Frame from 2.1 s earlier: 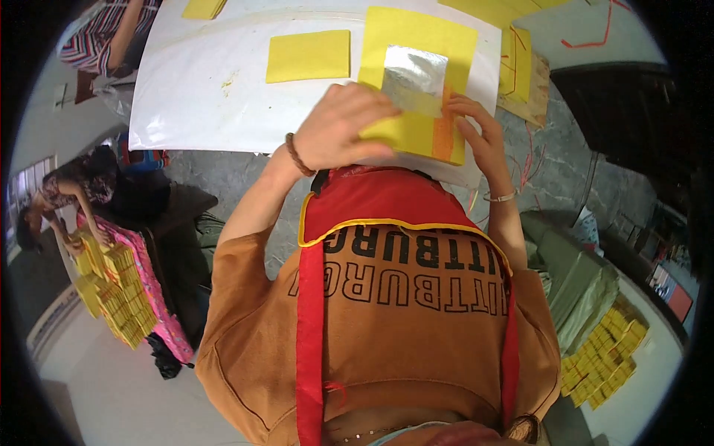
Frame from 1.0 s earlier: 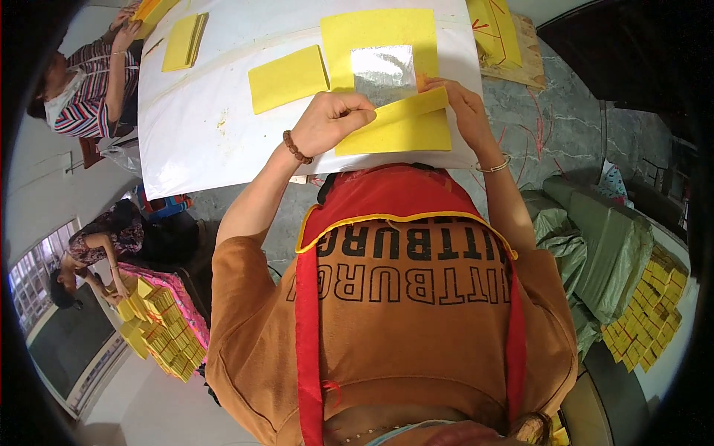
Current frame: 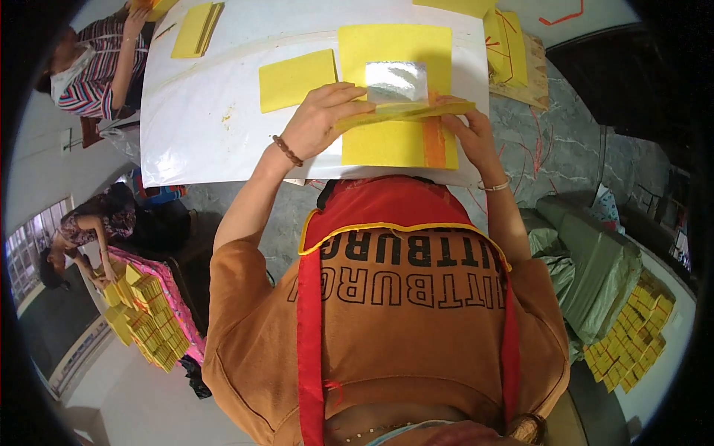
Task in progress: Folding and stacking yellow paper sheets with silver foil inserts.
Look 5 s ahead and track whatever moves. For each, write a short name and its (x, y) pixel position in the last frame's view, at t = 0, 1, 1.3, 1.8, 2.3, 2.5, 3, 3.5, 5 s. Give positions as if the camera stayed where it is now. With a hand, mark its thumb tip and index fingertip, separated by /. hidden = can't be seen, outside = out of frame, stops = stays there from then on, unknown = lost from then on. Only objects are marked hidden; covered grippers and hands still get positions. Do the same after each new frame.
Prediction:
yellow paper sheets with silver foil: (396, 87) (398, 99) (399, 99) (399, 104) (401, 100) (328, 51) (304, 82) (298, 79) (298, 79)
left hand: (355, 119)/(372, 105) (363, 108)/(351, 86) (362, 102)/(346, 60) (413, 140)/(421, 101) (400, 124)/(419, 96) (312, 79)/(320, 47) (308, 106)/(312, 79) (318, 93)/(315, 70) (392, 132)/(395, 128)
right hand: (444, 119)/(439, 102) (435, 120)/(437, 95) (434, 122)/(437, 97) (429, 153)/(432, 122) (509, 102)/(486, 88) (509, 112)/(487, 95) (486, 115)/(468, 105) (443, 137)/(437, 126) (440, 133)/(433, 121)

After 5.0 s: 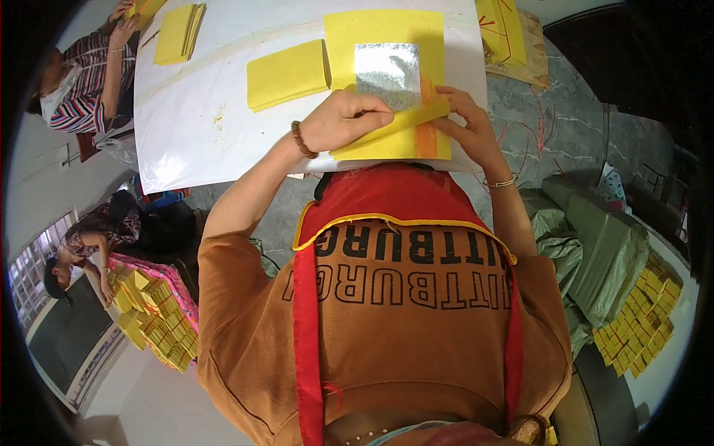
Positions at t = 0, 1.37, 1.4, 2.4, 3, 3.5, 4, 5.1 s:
yellow paper sheets with silver foil: (386, 76) (384, 47) (384, 47) (366, 36) (286, 73) stops
left hand: (385, 123)/(389, 118) (404, 84)/(418, 43) (408, 90)/(422, 48) (376, 56)/(393, 24) (304, 93)/(306, 65) (315, 98)/(319, 75) (398, 159)/(405, 128) (392, 124)/(392, 125)
right hand: (437, 120)/(429, 108) (427, 53)/(434, 45) (427, 53)/(434, 45) (452, 102)/(451, 72) (436, 106)/(432, 90) (437, 108)/(431, 95) (431, 106)/(424, 98) (453, 91)/(431, 97)

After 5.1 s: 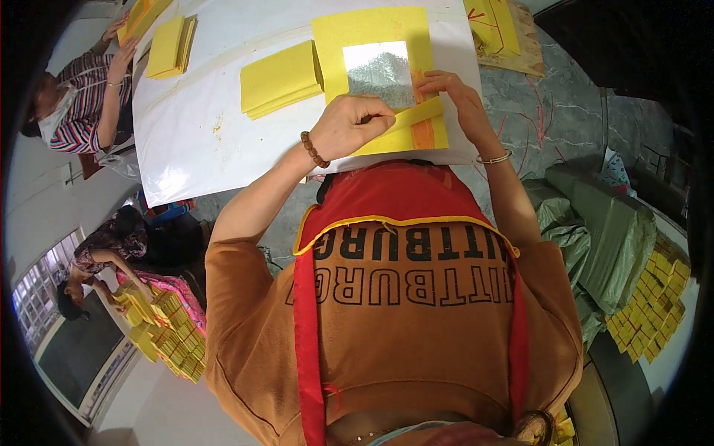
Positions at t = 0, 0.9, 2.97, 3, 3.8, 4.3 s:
yellow paper sheets with silver foil: (377, 74) (381, 56) (263, 75) (268, 77) (273, 73) (273, 73)
left hand: (386, 120)/(387, 122) (334, 81)/(333, 87) (272, 78)/(277, 53) (276, 83)/(281, 59) (297, 106)/(302, 72) (401, 154)/(403, 120)
right hand: (445, 83)/(423, 91) (423, 65)/(424, 55) (441, 109)/(440, 79) (440, 110)/(437, 81) (430, 114)/(424, 95) (427, 105)/(418, 94)

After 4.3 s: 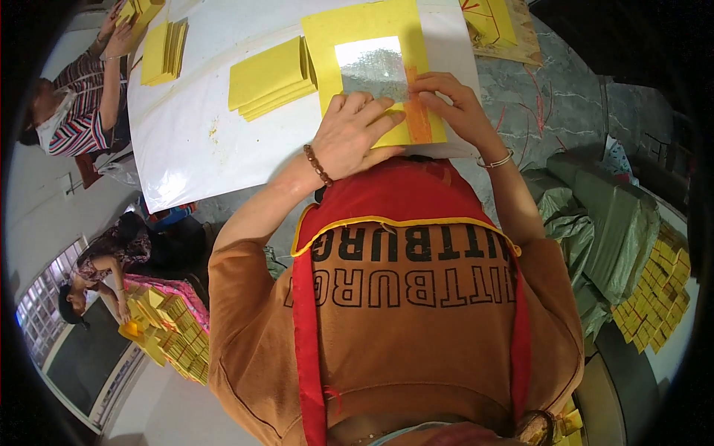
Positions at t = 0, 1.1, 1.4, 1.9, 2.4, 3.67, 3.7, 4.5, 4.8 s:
yellow paper sheets with silver foil: (371, 70) (371, 70) (370, 70) (370, 69) (367, 59) (361, 38) (363, 38) (359, 34) (343, 32)
left hand: (398, 149)/(399, 114) (382, 118)/(381, 116) (382, 117)/(379, 120) (381, 119)/(381, 120) (344, 113)/(343, 93) (379, 60)/(377, 22) (387, 66)/(390, 27) (381, 78)/(390, 41) (360, 53)/(372, 23)
right hand: (423, 98)/(414, 87) (443, 84)/(419, 85) (460, 80)/(421, 87) (460, 79)/(420, 89) (421, 92)/(414, 81) (410, 45)/(417, 29) (410, 45)/(417, 29) (406, 97)/(399, 64) (462, 69)/(456, 51)

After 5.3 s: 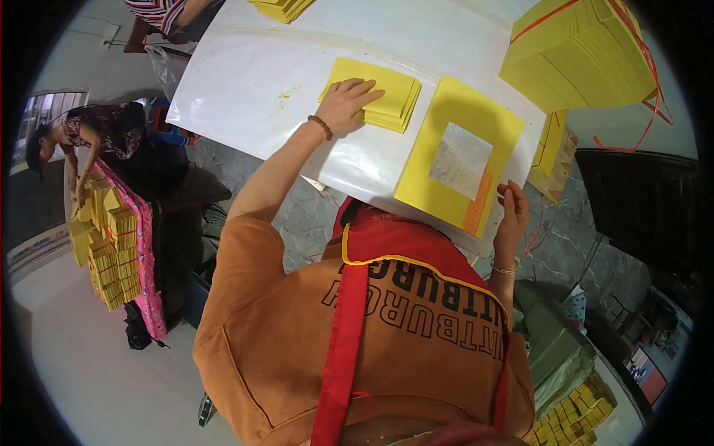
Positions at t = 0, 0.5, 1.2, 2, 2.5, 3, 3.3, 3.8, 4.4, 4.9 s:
yellow paper sheets with silver foil: (460, 158) (460, 158) (460, 158) (465, 155) (464, 154) (463, 154) (466, 151) (470, 147) (475, 130) (482, 129)
left hand: (363, 112)/(380, 91) (372, 128)/(387, 100) (429, 223)/(457, 200) (443, 198)/(438, 193) (438, 192)/(436, 192) (433, 190)/(433, 192) (435, 182)/(434, 181) (419, 159)/(429, 151) (441, 116)/(427, 120) (452, 117)/(452, 90)
right hand: (509, 192)/(508, 181) (509, 189)/(511, 177) (503, 188)/(492, 180) (509, 184)/(488, 177) (507, 183)/(487, 178) (507, 184)/(488, 179) (477, 199)/(482, 186) (485, 190)/(486, 180) (498, 157)/(506, 145) (494, 156)/(502, 143)

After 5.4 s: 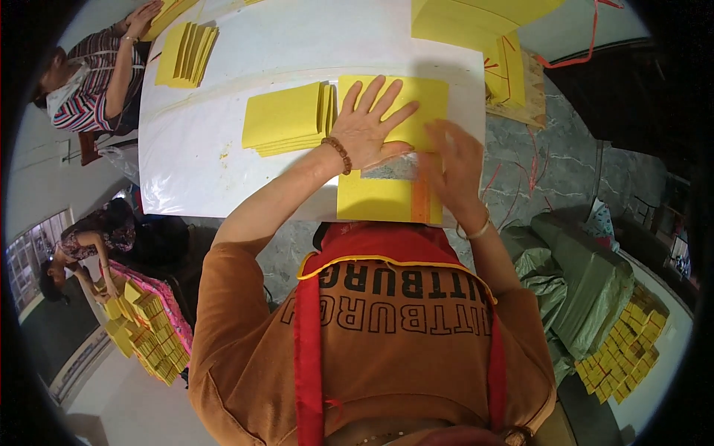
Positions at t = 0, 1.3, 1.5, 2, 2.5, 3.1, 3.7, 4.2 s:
yellow paper sheets with silver foil: (394, 113) (347, 103) (271, 118) (282, 122) stops
left hand: (408, 148)/(414, 105) (355, 119)/(369, 94) (294, 125)/(299, 99) (291, 139)/(296, 113) (313, 153)/(301, 119) (389, 199)/(391, 170) (398, 193)/(396, 187) (394, 187)/(393, 184)
right hand: (425, 153)/(432, 125) (464, 152)/(459, 144) (459, 154)/(454, 147) (460, 160)/(456, 154) (461, 154)/(457, 146) (437, 161)/(436, 150) (436, 160)/(433, 151) (443, 159)/(433, 152)

